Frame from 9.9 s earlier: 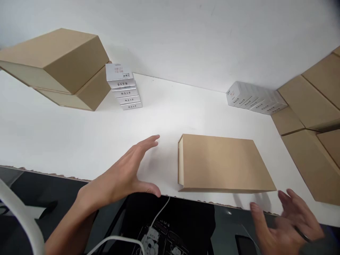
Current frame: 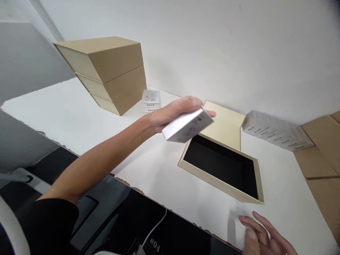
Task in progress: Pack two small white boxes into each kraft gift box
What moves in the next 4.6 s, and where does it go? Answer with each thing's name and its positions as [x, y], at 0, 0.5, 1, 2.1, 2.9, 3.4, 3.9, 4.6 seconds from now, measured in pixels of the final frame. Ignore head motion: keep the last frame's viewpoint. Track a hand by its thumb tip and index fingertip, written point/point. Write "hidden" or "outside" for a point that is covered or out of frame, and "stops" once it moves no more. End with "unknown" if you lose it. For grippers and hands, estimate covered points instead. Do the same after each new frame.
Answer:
small white box: [188, 125] [206, 156] [200, 158] [199, 158] hidden hidden hidden hidden
small white box: [151, 98] [151, 98] [151, 98] [159, 85] [203, 161] [200, 159] stops
small white box: [151, 106] [151, 106] [151, 106] [151, 106] [151, 106] [151, 106] [170, 123] [206, 157]
left hand: [204, 100]/[200, 110] [228, 154]/[225, 159] [216, 164]/[217, 159] [197, 121]/[190, 109] [205, 182]/[217, 166] [219, 156]/[216, 144] unknown

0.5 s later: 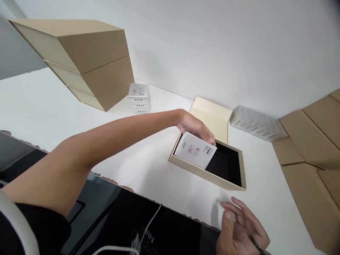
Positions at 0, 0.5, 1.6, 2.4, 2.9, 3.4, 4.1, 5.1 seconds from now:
small white box: [195, 151] [189, 153] [188, 153] hidden hidden hidden hidden hidden
small white box: [139, 92] [139, 92] [145, 78] [192, 156] [189, 154] stops
small white box: [140, 105] [140, 105] [140, 105] [140, 105] [140, 105] [160, 122] [195, 152] [218, 169]
small white box: [141, 111] [141, 111] [141, 111] [141, 111] [141, 111] [141, 111] [141, 111] [142, 104]
left hand: [215, 147]/[213, 152] [204, 158]/[206, 153] [186, 116]/[179, 105] [195, 175]/[206, 160] [207, 150]/[204, 138] unknown
right hand: [223, 209]/[241, 208] [222, 207]/[230, 205] [219, 207]/[224, 205] [218, 206]/[223, 204] [218, 206]/[223, 204] [218, 207]/[223, 205] [218, 206]/[221, 205] [220, 206]/[226, 206]

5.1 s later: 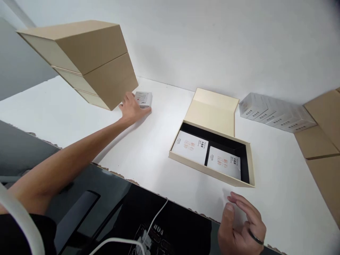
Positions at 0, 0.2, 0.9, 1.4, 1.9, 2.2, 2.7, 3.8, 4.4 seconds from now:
kraft gift box: [212, 151] [212, 151] [212, 151] [212, 151] [210, 149] [208, 147] [208, 146] [204, 162] [211, 166]
small white box: [191, 147] [191, 147] [191, 147] [191, 147] [199, 153] [198, 153] [198, 151] [182, 168] [182, 168]
small white box: [143, 100] [145, 98] [153, 107] [236, 171] [229, 159] [224, 157] [222, 159] [218, 183] [218, 183]
left hand: [151, 111]/[137, 97] [153, 108]/[137, 95] [153, 124]/[149, 101] [236, 190]/[252, 164] [202, 169]/[209, 146] [204, 170]/[208, 147] [205, 169]/[207, 146] [179, 185]/[176, 143] [167, 223]/[147, 153]
right hand: [227, 202]/[233, 202] [227, 201]/[234, 202] [226, 202]/[232, 201] [226, 203]/[232, 202] [219, 181]/[220, 162] [213, 175]/[209, 161] [211, 176]/[209, 162] [202, 113]/[215, 97] [229, 220]/[228, 198]

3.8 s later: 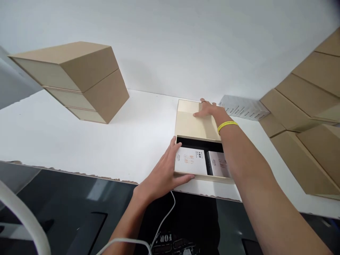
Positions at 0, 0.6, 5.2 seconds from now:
kraft gift box: [205, 154] [215, 153] [63, 38]
left hand: [190, 176]/[182, 141] [188, 211]/[161, 153] [65, 65]/[8, 60]
right hand: [193, 116]/[201, 101] [234, 187]/[229, 173] unknown

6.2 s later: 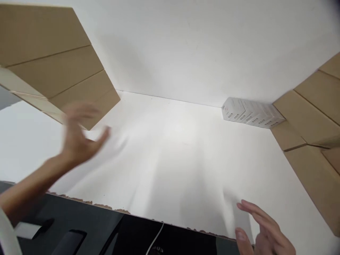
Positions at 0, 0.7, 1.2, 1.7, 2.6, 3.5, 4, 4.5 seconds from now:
bunch of four small white boxes: [267, 115] [267, 115] [263, 113] [256, 112] [153, 130] [155, 131] [138, 127] [115, 121]
right hand: [236, 225]/[248, 212] [222, 102]/[248, 100] [226, 106]/[253, 99] [221, 110]/[246, 96] [151, 146]/[155, 121] [147, 137]/[152, 113] unknown

